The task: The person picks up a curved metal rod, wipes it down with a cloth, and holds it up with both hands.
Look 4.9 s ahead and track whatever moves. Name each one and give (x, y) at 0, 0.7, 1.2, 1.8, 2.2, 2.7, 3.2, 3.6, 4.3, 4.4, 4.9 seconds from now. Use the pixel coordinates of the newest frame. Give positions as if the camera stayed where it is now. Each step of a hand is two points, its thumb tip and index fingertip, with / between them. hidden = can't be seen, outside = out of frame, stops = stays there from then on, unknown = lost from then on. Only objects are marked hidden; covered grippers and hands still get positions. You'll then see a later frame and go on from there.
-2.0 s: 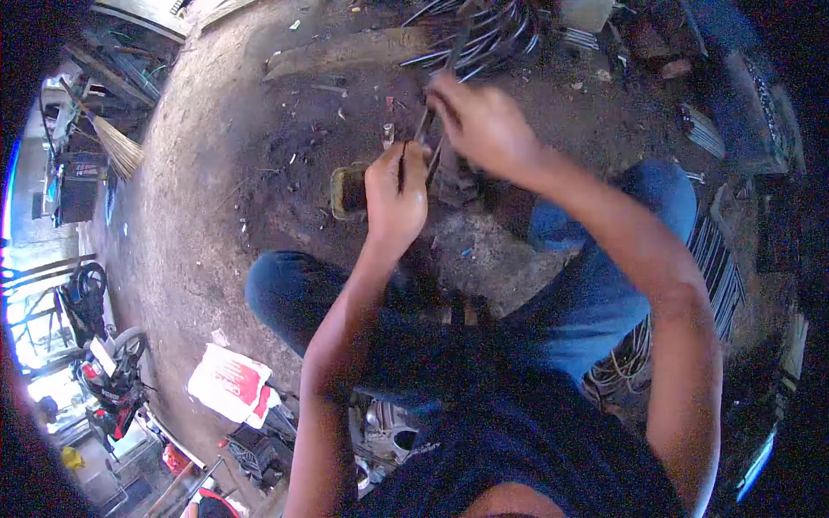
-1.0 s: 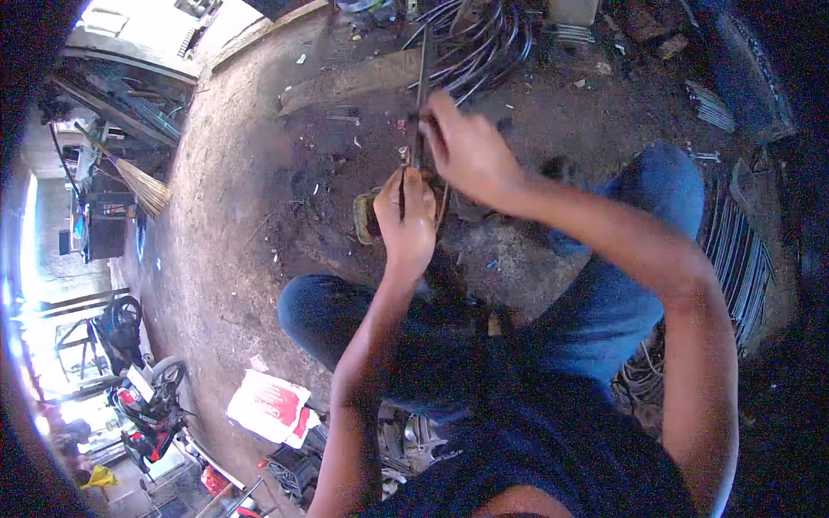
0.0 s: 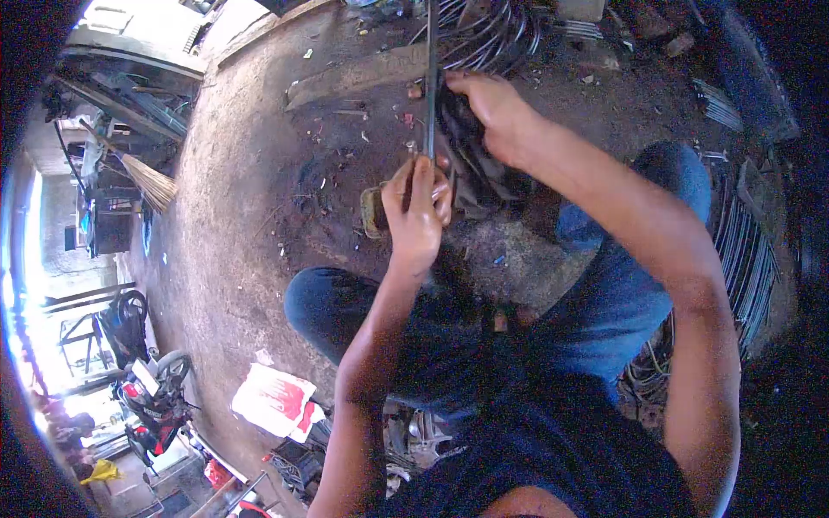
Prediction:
curved metal rod: (430, 96) (438, 94) (440, 121) (434, 123) (431, 115) (430, 109) (436, 134) (436, 105) (444, 121) (436, 106) (453, 113)
dark cloth rag: (474, 155) (474, 154) (481, 181) (481, 184) (459, 205) (466, 198) (475, 188) (468, 198) (481, 164) (473, 198) (494, 153)
left hand: (422, 158)/(441, 164) (431, 158)/(451, 165) (430, 162)/(446, 168) (426, 162)/(427, 159) (423, 160)/(432, 171) (426, 163)/(437, 171) (435, 168)/(443, 171) (434, 174)/(428, 163) (434, 167)/(444, 179) (431, 167)/(441, 178) (441, 170)/(450, 182)
right hand: (438, 101)/(408, 104) (455, 86)/(431, 89) (438, 96)/(437, 85) (435, 112)/(430, 103) (425, 146)/(422, 136) (428, 128)/(427, 113) (433, 117)/(438, 109) (434, 129)/(438, 120) (444, 95)/(447, 86) (439, 122)/(441, 112) (452, 78)/(453, 67)

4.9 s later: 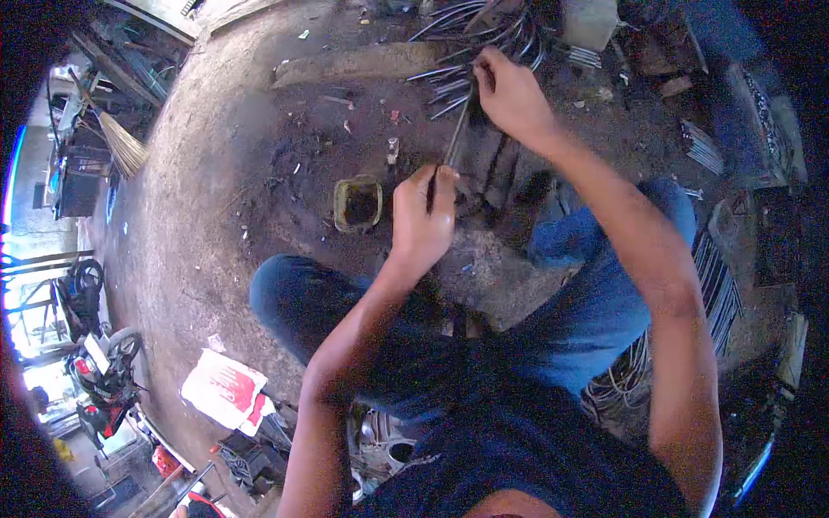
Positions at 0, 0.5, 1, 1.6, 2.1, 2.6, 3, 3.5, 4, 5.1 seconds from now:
curved metal rod: (464, 114) (465, 109) (468, 94) (464, 95) (471, 104) (465, 83) (464, 95) (464, 84) (458, 99) (480, 102)
dark cloth rag: (495, 161) (476, 183) (476, 189) (479, 195) (503, 159) (480, 188) (497, 156) (474, 185) (486, 159) (506, 140)
right hand: (467, 79)/(470, 69) (467, 109)/(469, 97) (473, 98)/(475, 89) (466, 115)/(470, 100) (477, 79)/(483, 71) (456, 117)/(458, 104) (467, 78)/(471, 70) (459, 112)/(461, 96) (469, 83)/(472, 75) (492, 55)/(497, 47)

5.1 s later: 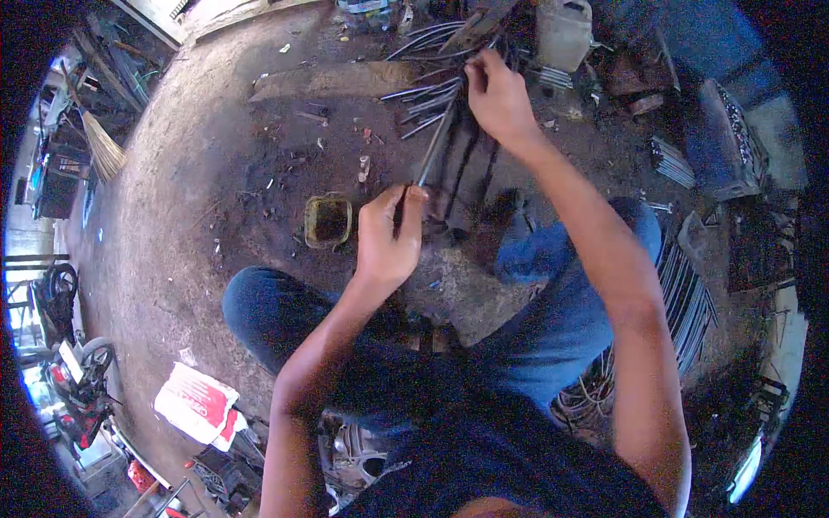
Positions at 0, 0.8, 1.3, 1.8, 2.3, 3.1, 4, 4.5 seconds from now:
curved metal rod: (444, 124) (434, 108) (432, 96) (417, 100) (413, 104) (422, 113) (410, 141) (414, 149)
dark cloth rag: (469, 161) (454, 156) (445, 179) (453, 156) (416, 219) (434, 227) (443, 216) (448, 199)
left hand: (413, 190)/(420, 199) (406, 180)/(418, 190) (417, 177)/(422, 173) (390, 167)/(403, 180) (396, 181)/(389, 169) (394, 172)/(405, 192) (391, 171)/(401, 190) (397, 174)/(407, 191)
right hand: (459, 79)/(464, 71) (453, 94)/(428, 98) (433, 102)/(411, 117) (452, 75)/(463, 77) (397, 150)/(390, 139) (410, 145)/(409, 136) (404, 140)/(405, 133) (419, 123)/(426, 118)

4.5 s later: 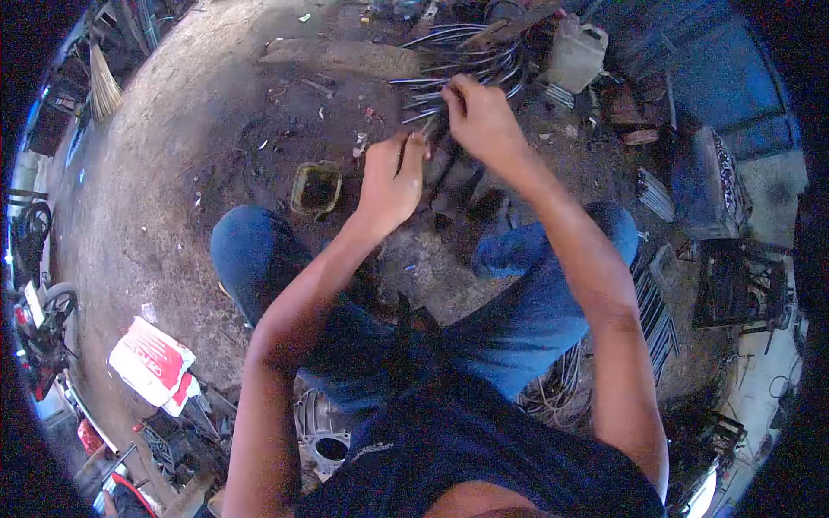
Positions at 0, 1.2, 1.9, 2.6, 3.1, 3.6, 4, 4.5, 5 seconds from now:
curved metal rod: (434, 119) (424, 124) (421, 118) (438, 131) (450, 144) (447, 142) (428, 142) stops
dark cloth rag: (456, 171) (443, 183) (440, 196) (460, 173) (465, 177) (464, 178) (457, 194) stops
left hand: (415, 138)/(418, 157) (411, 137)/(412, 156) (411, 134)/(412, 151) (421, 144)/(416, 160) (438, 158)/(426, 172) (436, 158)/(425, 171) (436, 158)/(422, 173) (434, 158)/(423, 172) (426, 149)/(418, 166)
right hand: (443, 97)/(450, 94) (428, 115)/(434, 110) (433, 112)/(436, 101) (439, 105)/(440, 102) (438, 126)/(437, 119) (436, 119)/(434, 106) (419, 132)/(419, 115) (428, 119)/(429, 108) (437, 103)/(435, 93)

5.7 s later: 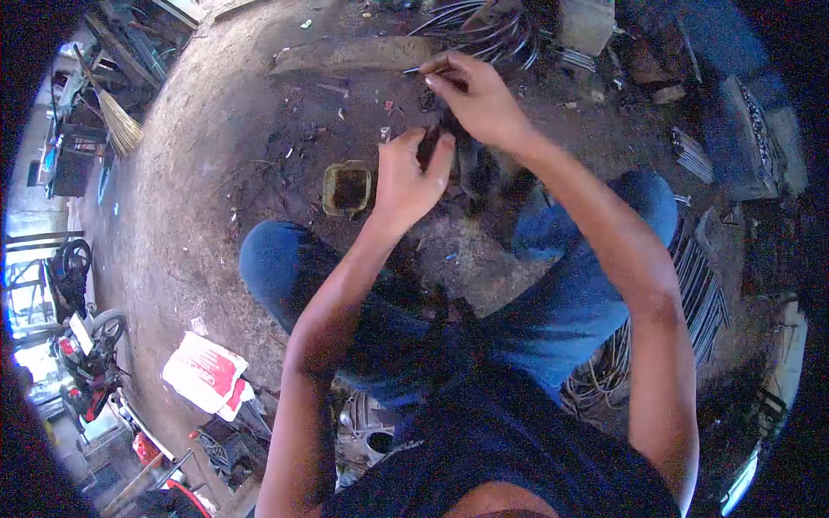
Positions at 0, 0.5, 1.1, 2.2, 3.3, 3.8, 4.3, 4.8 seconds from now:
curved metal rod: (434, 127) (408, 136) (417, 129) (410, 116) (426, 133) (433, 102) (430, 84) (431, 82)
dark cloth rag: (469, 155) (429, 145) (451, 155) (434, 166) (464, 169) (482, 157) (466, 139) (468, 134)
left hand: (443, 136)/(432, 151) (407, 110)/(406, 141) (410, 126)/(414, 143) (404, 123)/(412, 139) (415, 135)/(416, 151) (417, 125)/(424, 127) (414, 102)/(430, 122) (416, 99)/(428, 109)
right hand: (426, 82)/(421, 71) (418, 129)/(404, 88) (434, 129)/(422, 101) (426, 104)/(425, 92) (438, 141)/(429, 122) (450, 109)/(449, 95) (442, 80)/(437, 59) (445, 75)/(438, 55)

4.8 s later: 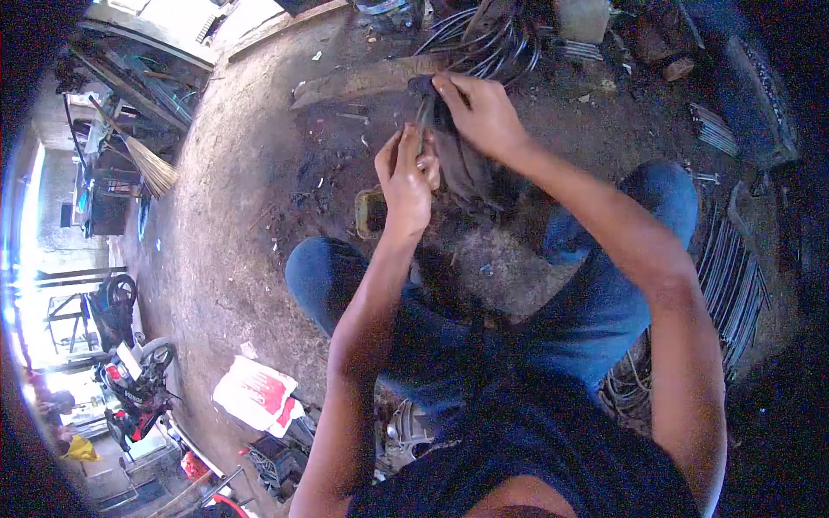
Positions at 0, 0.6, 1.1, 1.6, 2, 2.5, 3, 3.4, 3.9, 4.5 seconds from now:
curved metal rod: (422, 111) (423, 121) (431, 112) (417, 109) (428, 109) (376, 66) (390, 125) (399, 129) (411, 113) (391, 133)
dark cloth rag: (464, 155) (463, 181) (464, 161) (450, 166) (463, 160) (474, 137) (438, 158) (443, 161) (449, 145) (415, 183)
left hand: (411, 131)/(425, 136) (413, 130)/(425, 133) (417, 128)/(433, 135) (411, 130)/(423, 137) (419, 133)/(436, 147) (320, 133)/(347, 135) (378, 128)/(393, 138) (408, 137)/(416, 143) (402, 138)/(424, 166) (378, 144)/(398, 158)
right hand: (431, 104)/(422, 84) (433, 107)/(428, 93) (445, 92)/(457, 88) (430, 106)/(434, 107) (443, 93)/(439, 95) (491, 67)/(486, 66) (392, 99)/(391, 90) (417, 103)/(411, 96) (431, 56)/(420, 45) (386, 105)/(386, 98)

